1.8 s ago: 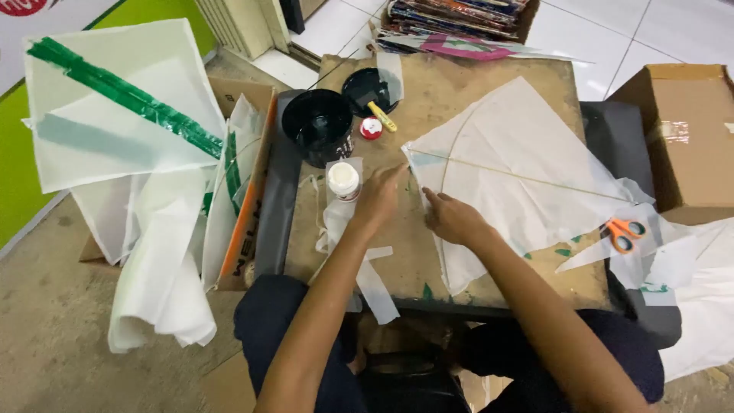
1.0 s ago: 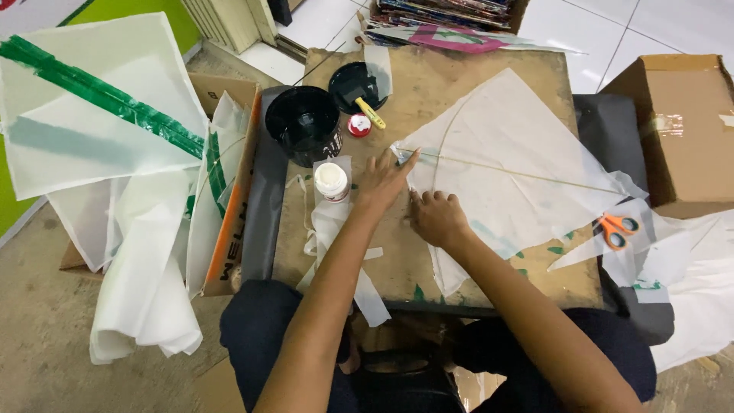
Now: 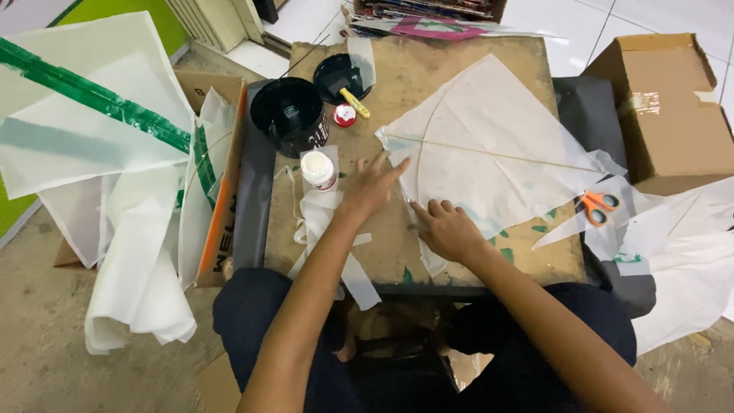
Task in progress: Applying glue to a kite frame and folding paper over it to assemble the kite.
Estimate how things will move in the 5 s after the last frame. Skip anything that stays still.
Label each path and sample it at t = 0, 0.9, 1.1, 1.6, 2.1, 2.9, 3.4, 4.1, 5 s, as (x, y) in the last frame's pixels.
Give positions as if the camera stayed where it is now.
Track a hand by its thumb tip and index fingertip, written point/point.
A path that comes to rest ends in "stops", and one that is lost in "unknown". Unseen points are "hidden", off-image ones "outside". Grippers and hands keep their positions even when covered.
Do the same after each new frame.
left hand: (381, 183)/(408, 160) (392, 195)/(409, 166) (394, 186)/(408, 159) (391, 174)/(390, 145) (373, 161)/(376, 133) (314, 193)/(301, 156) (325, 194)/(313, 153) (326, 198)/(314, 154) (321, 169)/(310, 145)
right hand: (422, 234)/(412, 203) (403, 266)/(412, 223) (408, 250)/(415, 212) (421, 246)/(415, 201) (417, 223)/(412, 186) (327, 189)/(312, 164) (334, 186)/(325, 173) (339, 195)/(335, 177) (409, 195)/(399, 173)

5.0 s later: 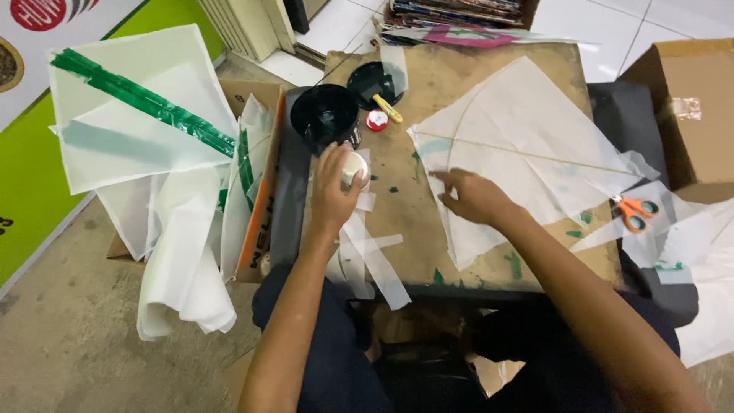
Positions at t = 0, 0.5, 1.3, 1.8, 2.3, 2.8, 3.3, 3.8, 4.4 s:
small white glue jar: (353, 171) (353, 171) (353, 171) (353, 171) (353, 171) (350, 169) (363, 174) (369, 179) (371, 179)
left hand: (360, 170)/(350, 147) (413, 207)/(444, 174) (430, 206)/(454, 182) (419, 198)/(439, 176) (373, 187)/(376, 179) (348, 186)/(331, 160) (360, 188)/(356, 158) (361, 192)/(366, 165) (364, 193)/(368, 166)
right hand: (444, 197)/(434, 176) (451, 247)/(444, 217) (477, 290)/(456, 277) (462, 257)/(452, 221) (434, 192)/(428, 162) (370, 188)/(353, 166) (378, 202)/(367, 182) (382, 205)/(371, 189) (383, 197)/(377, 188)

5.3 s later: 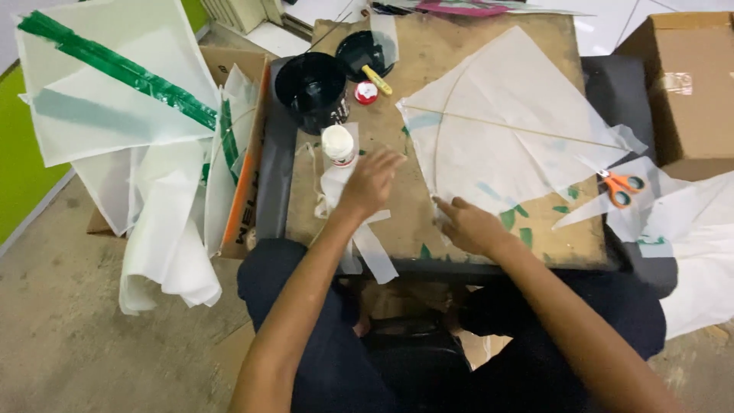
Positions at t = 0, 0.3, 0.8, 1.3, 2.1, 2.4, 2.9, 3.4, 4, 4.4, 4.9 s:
white paper kite with bamboo frame: (502, 126) (504, 126) (505, 128) (502, 125) (508, 120) (515, 112) (520, 110) (523, 110) (518, 110) (514, 105) (505, 112)
left hand: (390, 174)/(406, 160) (413, 199)/(448, 165) (417, 195)/(450, 165) (422, 190)/(449, 166) (418, 182)/(432, 164) (443, 189)/(452, 172) (461, 184)/(470, 171) (459, 183)/(473, 174) (426, 149)/(432, 134) (421, 141)/(426, 127) (410, 141)/(417, 126)
right hand: (442, 228)/(433, 199) (445, 237)/(438, 209) (441, 268)/(438, 225) (457, 249)/(454, 210) (466, 244)/(464, 209) (496, 238)/(489, 211) (521, 235)/(514, 211) (521, 236)/(512, 213) (514, 241)/(515, 213) (492, 200)/(499, 177) (453, 175)/(459, 140)

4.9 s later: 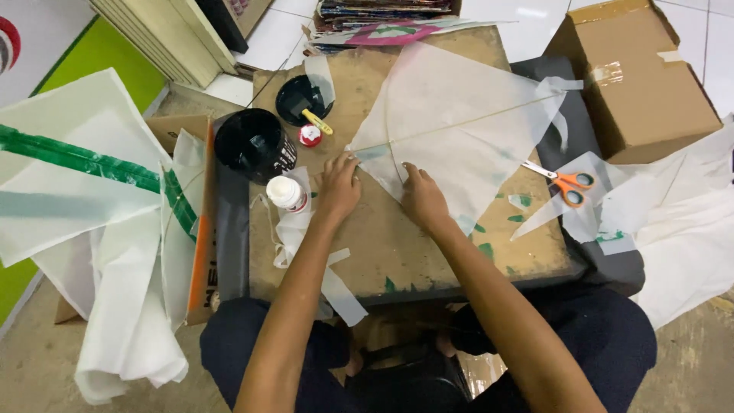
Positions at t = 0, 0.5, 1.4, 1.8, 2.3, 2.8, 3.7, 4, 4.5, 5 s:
white paper kite with bamboo frame: (447, 128) (443, 146) (419, 141) stops
left hand: (354, 177)/(359, 160) (341, 192)/(345, 174) (357, 227)/(361, 210) (351, 219)/(355, 213) (332, 215)/(340, 204) (350, 222)/(352, 209) (352, 216)/(350, 205) (353, 212)/(349, 196) (376, 219)/(377, 215) (377, 214)/(372, 211)
right hand: (406, 200)/(405, 165) (414, 223)/(408, 190) (434, 216)/(419, 186) (385, 227)/(375, 205) (368, 224)/(359, 205) (373, 219)/(364, 198) (371, 214)/(371, 193) (382, 207)/(386, 192) (416, 226)/(412, 208) (406, 216)/(400, 200)

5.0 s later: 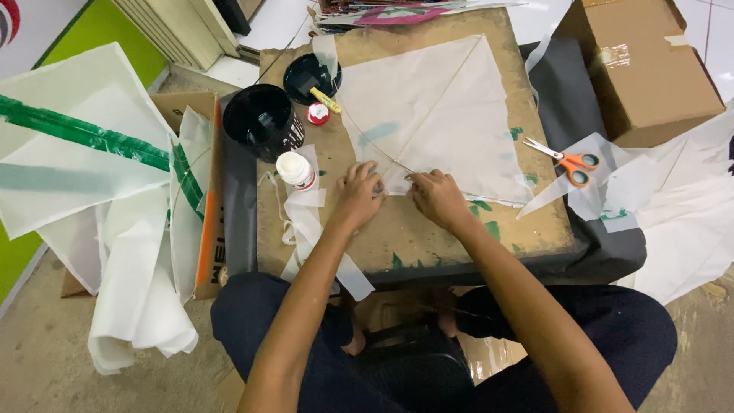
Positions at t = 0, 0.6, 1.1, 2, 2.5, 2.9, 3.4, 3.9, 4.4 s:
left hand: (386, 192)/(382, 190) (374, 189)/(379, 174) (434, 191)/(430, 183) (456, 189)/(449, 178) (488, 197)/(484, 189) (494, 194)/(486, 189) (505, 191)/(498, 175) (510, 194)/(495, 157) (503, 182)/(491, 144)
right hand: (415, 195)/(409, 179) (436, 186)/(428, 169) (473, 194)/(473, 174) (509, 188)/(504, 172) (526, 208)/(526, 181) (533, 200)/(531, 181) (541, 200)/(543, 178) stops

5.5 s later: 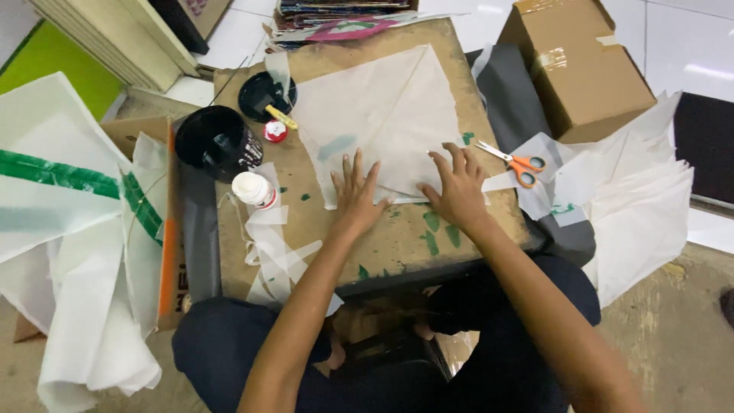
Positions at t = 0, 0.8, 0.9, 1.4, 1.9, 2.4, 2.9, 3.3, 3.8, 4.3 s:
small white glue jar: (253, 190) (253, 190) (253, 190) (253, 190) (251, 191) (259, 190) (284, 194) (280, 192) (287, 194) (262, 183)
left hand: (393, 197)/(379, 162) (368, 202)/(350, 168) (368, 202)/(350, 168) (317, 184)/(309, 155) (246, 200)/(225, 175) (254, 204)/(236, 178) (268, 211)/(269, 183) (266, 210)/(266, 182) (269, 210)/(272, 182) (262, 202)/(237, 172)
right hand: (422, 186)/(432, 154) (390, 196)/(407, 155) (390, 203)/(402, 160) (356, 177)/(361, 149) (293, 185)/(274, 158) (289, 198)/(267, 184) (309, 220)/(292, 202) (302, 218)/(285, 199) (304, 222)/(288, 204) (298, 184)/(285, 167)

